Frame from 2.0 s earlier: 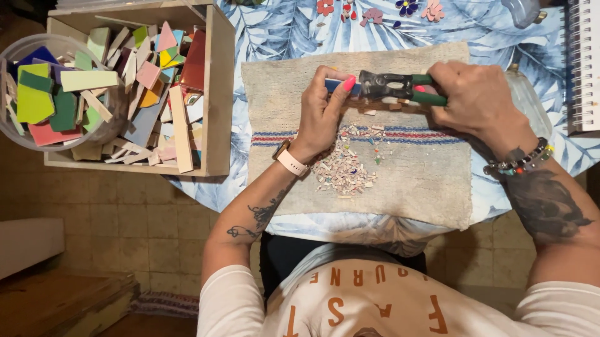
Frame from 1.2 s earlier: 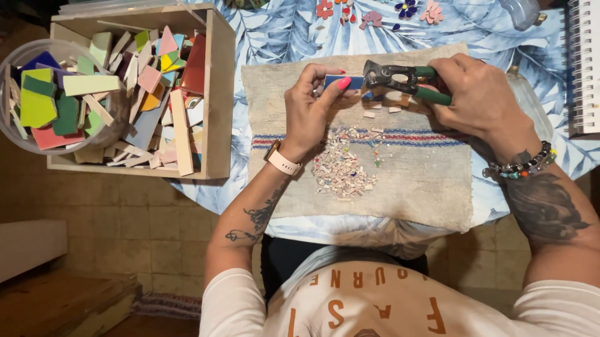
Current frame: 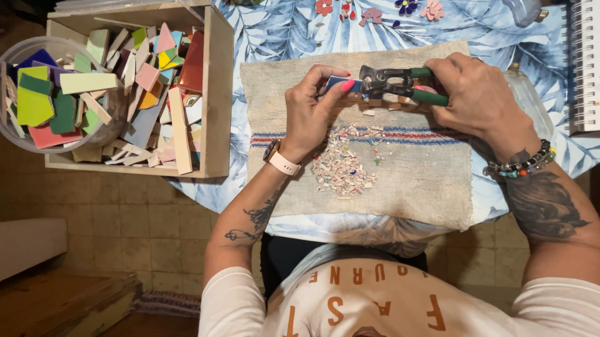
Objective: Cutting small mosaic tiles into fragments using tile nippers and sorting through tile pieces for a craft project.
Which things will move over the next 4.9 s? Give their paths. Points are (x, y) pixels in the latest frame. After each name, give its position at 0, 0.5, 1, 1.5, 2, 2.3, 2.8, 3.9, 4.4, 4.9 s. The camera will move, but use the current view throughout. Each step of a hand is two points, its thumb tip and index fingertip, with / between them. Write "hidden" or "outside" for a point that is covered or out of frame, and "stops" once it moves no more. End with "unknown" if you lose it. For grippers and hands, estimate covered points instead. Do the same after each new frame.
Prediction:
green-handled tile nippers: (399, 83) (400, 85) (402, 86) (403, 77) (402, 79) (400, 83) (402, 84) (449, 169) (447, 174) (447, 174)
blue tile strip: (344, 85) (345, 87) (344, 88) (344, 83) (346, 84) (347, 86) (346, 88) (300, 158) (277, 164) (276, 164)
left hand: (349, 82)/(346, 78) (350, 84)/(347, 79) (348, 84)/(347, 80) (343, 82)/(346, 74) (346, 83)/(349, 76) (348, 85)/(351, 77) (348, 85)/(352, 78) (307, 159)/(304, 148) (282, 162)/(282, 160) (279, 163)/(279, 160)
right hand: (429, 99)/(430, 64) (428, 93)/(433, 71) (428, 91)/(445, 83) (425, 86)/(435, 67) (431, 96)/(431, 63) (432, 99)/(430, 65) (429, 94)/(436, 73) (447, 193)/(469, 137) (465, 97)/(456, 83) (434, 78)/(432, 66)

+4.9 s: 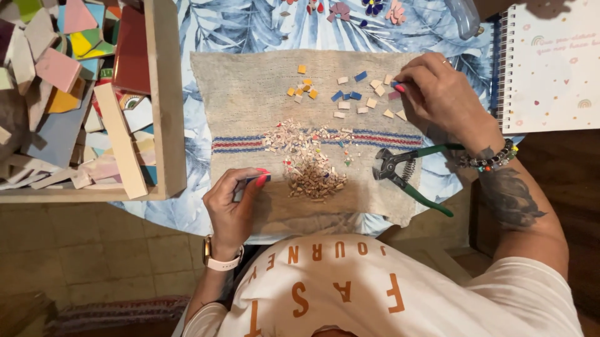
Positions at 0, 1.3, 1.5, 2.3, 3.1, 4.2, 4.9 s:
small blue tile fragment: (396, 84) (339, 73) stops
small blue tile fragment: (355, 95) (355, 95) (355, 95) (355, 95) (353, 97) hidden (341, 82)
small blue tile fragment: (337, 95) (337, 95) (337, 95) (337, 95) (337, 95) (343, 80) (337, 84)
right hand: (403, 86)/(403, 74) (355, 77)/(352, 67) (370, 82)/(363, 70) (357, 89)/(359, 76) (359, 103)/(359, 92) (349, 90)/(348, 72) (371, 118)/(367, 108)

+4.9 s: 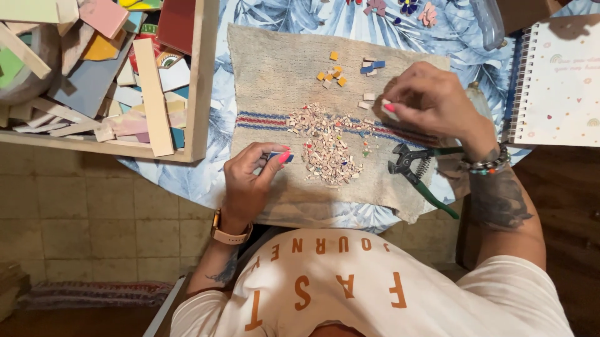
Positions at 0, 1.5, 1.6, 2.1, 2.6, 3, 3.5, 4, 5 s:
small beige tile fragment: (386, 102) (377, 58) (378, 57) hidden hidden hidden hidden hidden hidden
small beige tile fragment: (368, 96) (368, 96) (368, 97) (380, 53) stops
small beige tile fragment: (364, 105) (364, 105) (364, 105) (364, 105) (363, 104) (382, 56) stops
tiny pale tile shard: hidden hidden hidden (369, 121) (369, 121) (369, 121) (368, 119) (382, 115) (323, 97)
right hand: (393, 106)/(391, 97) (389, 70)/(382, 62) (381, 89)/(375, 80) (390, 58)/(391, 49) (367, 105)/(367, 95) (390, 59)/(394, 53) (375, 124)/(377, 115) (387, 116)/(381, 118) (328, 105)/(325, 98)

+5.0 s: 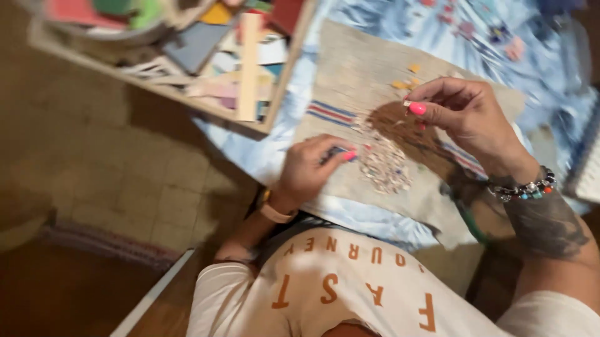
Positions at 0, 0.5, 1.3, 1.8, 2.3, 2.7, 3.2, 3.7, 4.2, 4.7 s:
green-handled tile nippers: (461, 206) (461, 206) (461, 206) (461, 206) (474, 190) outside (570, 210) (508, 211) (489, 81) (458, 95)
blue tile strip: (341, 153) (344, 159) (346, 160) (397, 172) (386, 181) (376, 188) (375, 184) (465, 97) (435, 82) (441, 87)
tiny pale tile shard: (407, 103) hidden hidden hidden hidden hidden hidden hidden hidden outside
left hand: (352, 154)/(353, 149) (348, 160)/(352, 155) (354, 160)/(356, 156) (394, 174)/(400, 163) (344, 200)/(337, 198) (376, 194)/(383, 182) (379, 189)/(388, 180) (469, 106)/(474, 92) (436, 84)/(440, 71) (443, 89)/(444, 76)
right hand: (411, 111)/(409, 104) (155, 20)/(154, 8) (466, 164)/(464, 154) (487, 214)/(497, 218) (463, 212)/(482, 217) outside/(586, 241) (550, 238)/(554, 224) (496, 217)/(492, 203) (497, 110)/(496, 95) (479, 117)/(482, 104)

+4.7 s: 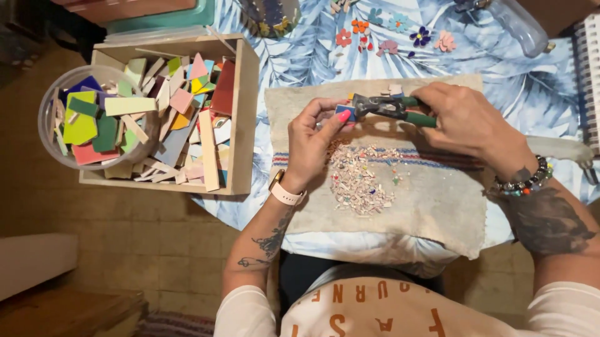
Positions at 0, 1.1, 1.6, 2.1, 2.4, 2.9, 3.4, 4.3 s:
green-handled tile nippers: (392, 108) (388, 114) (412, 88) (370, 159) (396, 144) (390, 136) (431, 72) (414, 75)
blue tile strip: (345, 113) (341, 120) (340, 119) (359, 136) (362, 137) hidden hidden hidden
left hand: (345, 115)/(346, 104) (331, 109)/(354, 97) (345, 119)/(354, 98) (363, 140)/(374, 125) (361, 141)/(374, 124) (369, 149)/(376, 152) (383, 161)/(384, 149) (351, 163)/(363, 160)
right hand: (418, 120)/(418, 106) (419, 124)/(424, 114) (418, 107)/(421, 97) (372, 148)/(375, 137) (384, 147)/(389, 127) (380, 147)/(384, 125) (415, 100)/(423, 72) (405, 99)/(417, 71)

